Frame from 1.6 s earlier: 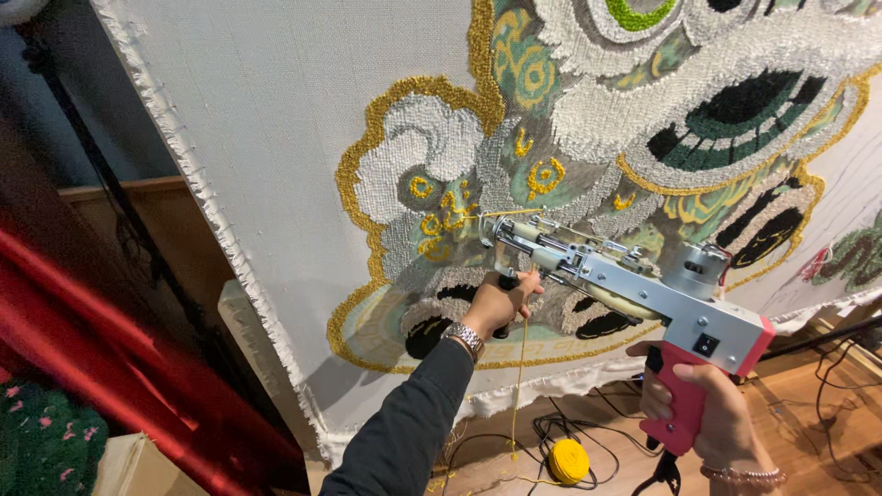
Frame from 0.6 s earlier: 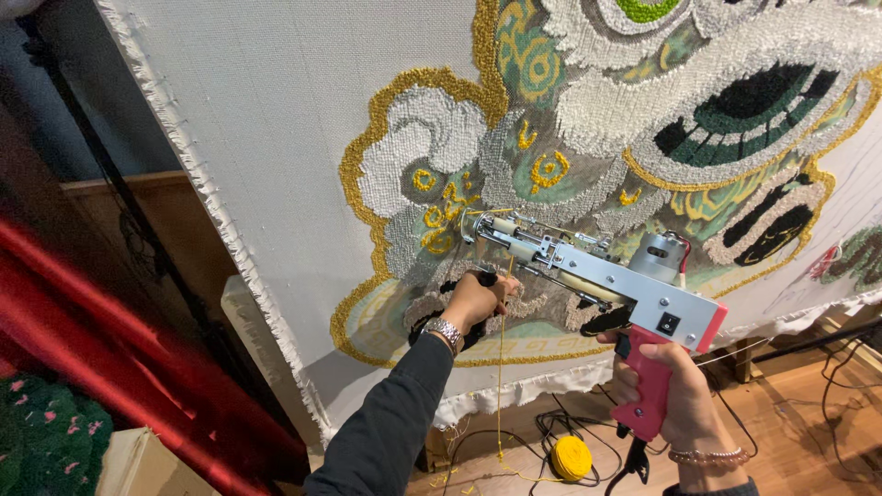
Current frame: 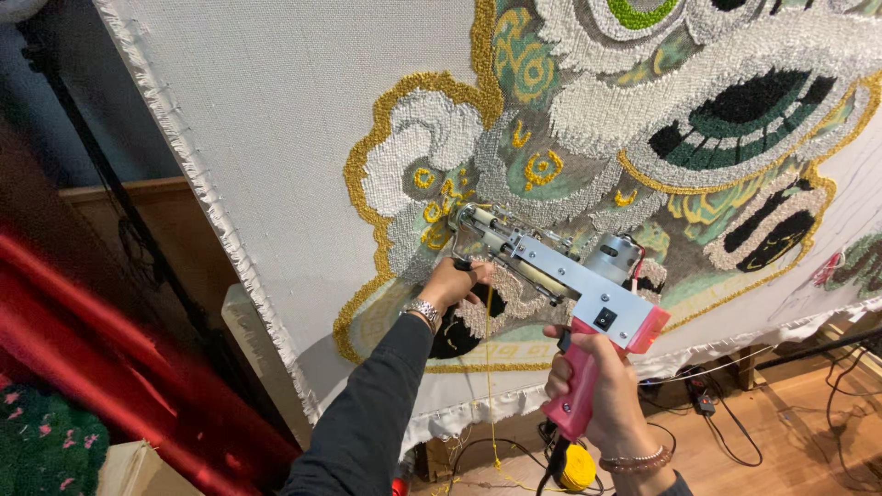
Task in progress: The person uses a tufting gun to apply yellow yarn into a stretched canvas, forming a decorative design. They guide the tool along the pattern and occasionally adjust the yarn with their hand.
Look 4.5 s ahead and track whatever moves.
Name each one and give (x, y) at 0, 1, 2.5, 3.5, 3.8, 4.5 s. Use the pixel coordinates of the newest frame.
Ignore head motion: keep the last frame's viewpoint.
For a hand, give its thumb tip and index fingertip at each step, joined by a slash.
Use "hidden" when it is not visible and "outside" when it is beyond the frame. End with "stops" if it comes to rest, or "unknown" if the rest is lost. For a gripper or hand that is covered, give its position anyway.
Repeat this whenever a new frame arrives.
pink and silver tufting gun: (572, 281) (582, 276) (594, 271) (593, 250) (595, 252) (590, 258)
left hand: (489, 266)/(487, 272) (499, 255)/(497, 259) (514, 250)/(518, 242) (513, 242)/(513, 246) (509, 244)/(507, 248) (506, 254)/(506, 247)
right hand: (580, 338)/(547, 333) (589, 341)/(574, 339) (651, 314)/(644, 273) (641, 300)/(646, 276) (633, 309)/(625, 274) (621, 318)/(619, 296)

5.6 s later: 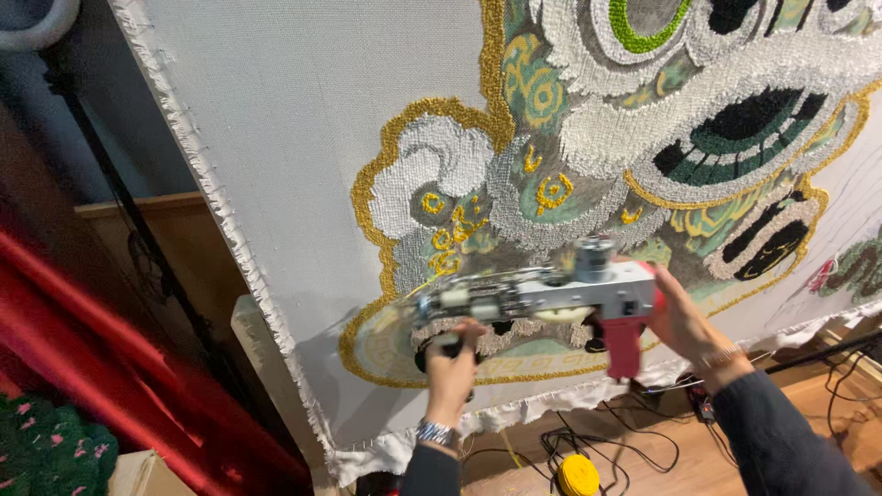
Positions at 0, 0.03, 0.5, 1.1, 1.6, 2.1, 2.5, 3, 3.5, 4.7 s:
pink and silver tufting gun: (558, 295) (552, 298) (481, 338) (483, 342) (487, 340) (476, 341) (471, 340) (460, 344) (453, 347) (459, 352)
left hand: (474, 328)/(476, 326) (466, 332)/(467, 330) (420, 380)/(424, 380) (427, 385)/(427, 380) (430, 383)/(430, 382) (422, 387)/(421, 381) (418, 385)/(421, 382) (411, 392)/(417, 390) (407, 395)/(412, 393) (406, 398)/(410, 393)
right hand: (648, 274)/(617, 262) (635, 264)/(611, 254) (492, 245)/(496, 240) (497, 242)/(501, 242) (491, 235)/(492, 236) (495, 246)/(497, 246) (495, 246)/(496, 248) (485, 234)/(484, 236) (489, 243)/(489, 242) (491, 243)/(488, 243)

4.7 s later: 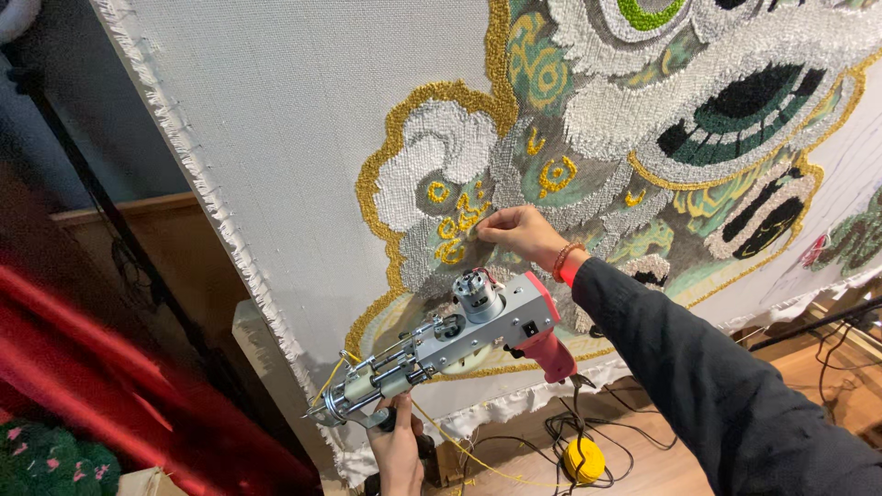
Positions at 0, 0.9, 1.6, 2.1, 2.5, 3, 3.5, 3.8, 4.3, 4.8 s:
pink and silver tufting gun: (455, 344) (461, 349) (473, 351) (569, 272) (497, 225) (400, 256) (459, 335) (441, 333) (483, 269) (562, 281)
yellow yarn strand: (460, 448) (460, 448) (460, 448) (460, 448) (521, 324) (580, 377) (609, 339) (646, 289) (494, 398) (494, 398)
left hand: (405, 393)/(407, 388) (409, 391)/(409, 390) (401, 382)/(405, 387) (466, 293)/(475, 296) (422, 268)/(426, 270) (341, 282)/(346, 289) (391, 329)/(388, 332) (378, 336)/(374, 339) (412, 300)/(418, 302) (479, 303)/(476, 317)
right hand: (482, 234)/(479, 234) (487, 219)/(483, 239) (494, 281)/(483, 271) (534, 359)/(506, 312) (596, 376)/(601, 354) (781, 307)/(798, 296) unknown

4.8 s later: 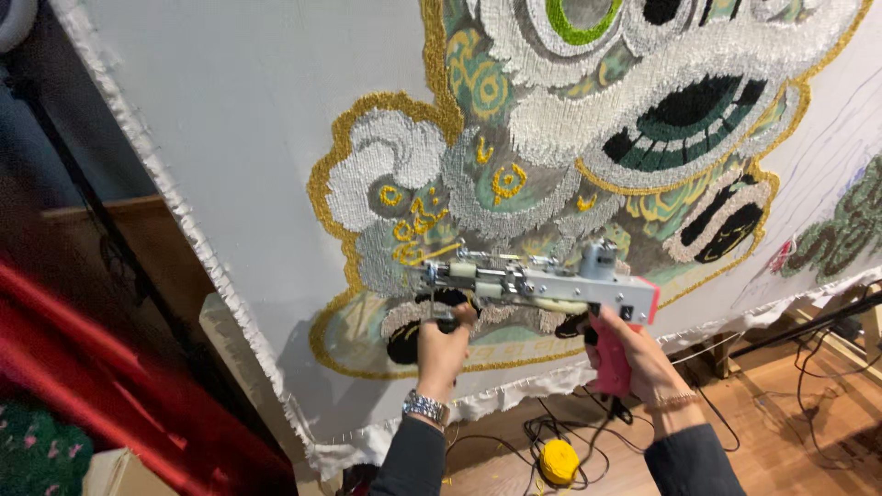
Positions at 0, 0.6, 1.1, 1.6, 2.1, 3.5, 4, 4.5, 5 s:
pink and silver tufting gun: (558, 287) (589, 296) (604, 303) (582, 296) (584, 296) (541, 303) (538, 304) (535, 296) (536, 296)
left hand: (475, 307)/(472, 321) (491, 332)/(493, 332) (503, 314)/(494, 325) (497, 304)/(480, 318) (498, 304)/(480, 320) (463, 296)/(452, 305) (459, 285)/(451, 294) stops
right hand: (606, 309)/(597, 315) (638, 321)/(633, 328) (633, 346)/(624, 359) (611, 337)/(599, 353) (612, 338)/(599, 354) (546, 345)/(538, 353) (542, 346)/(534, 360) (536, 347)/(547, 367) (536, 345)/(548, 366)

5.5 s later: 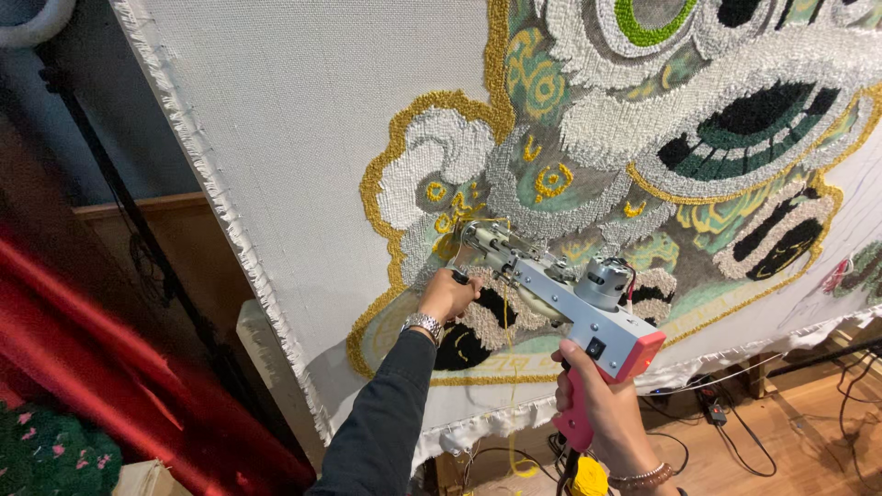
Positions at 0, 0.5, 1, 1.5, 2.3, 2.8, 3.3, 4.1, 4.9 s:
pink and silver tufting gun: (568, 304) (567, 301) (626, 317) (635, 323) (613, 319) (599, 306) (559, 298) stops
left hand: (480, 282)/(473, 295) (484, 275)/(482, 291) (535, 298)/(534, 305) (529, 304)/(523, 311) (515, 319)/(512, 323) (507, 307)/(505, 313) (482, 290)/(478, 296) (483, 287)/(483, 293) (486, 281)/(489, 282)
right hand: (566, 348)/(561, 360) (570, 349)/(569, 360) (649, 366)/(626, 366) (655, 379)/(625, 370) (638, 371)/(609, 373) (622, 358)/(595, 363) (567, 345)/(553, 358) (561, 359)/(568, 379) (564, 353)/(574, 363)

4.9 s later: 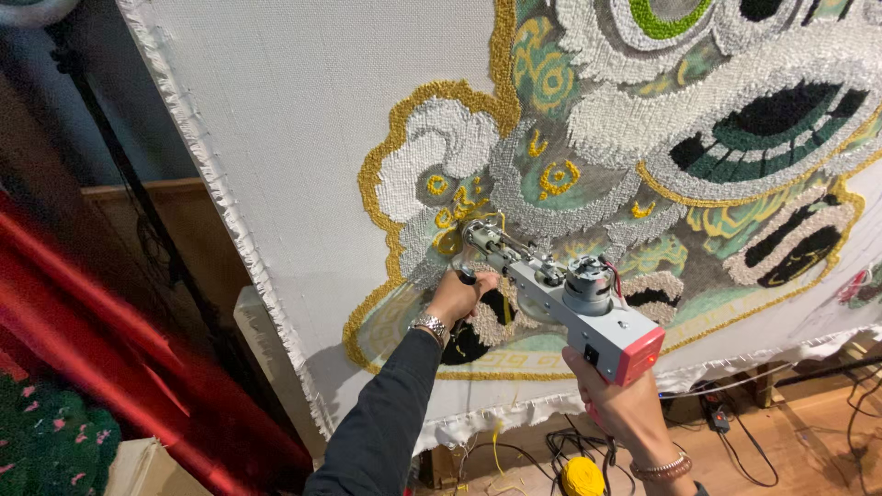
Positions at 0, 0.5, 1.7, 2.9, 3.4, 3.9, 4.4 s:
pink and silver tufting gun: (565, 303) (606, 303) (609, 316) (621, 310) (605, 299) (568, 294) (572, 296)
left hand: (494, 278)/(497, 280) (522, 287)/(524, 289) (502, 318)/(502, 319) (515, 315)/(513, 318) (510, 302)/(508, 306) (478, 282)/(466, 290) (480, 274)/(464, 289)
right hand: (570, 354)/(580, 365) (622, 357)/(620, 360) (636, 369)/(606, 367) (645, 360)/(615, 362) (623, 350)/(599, 350) (568, 337)/(559, 343) (575, 342)/(566, 354)

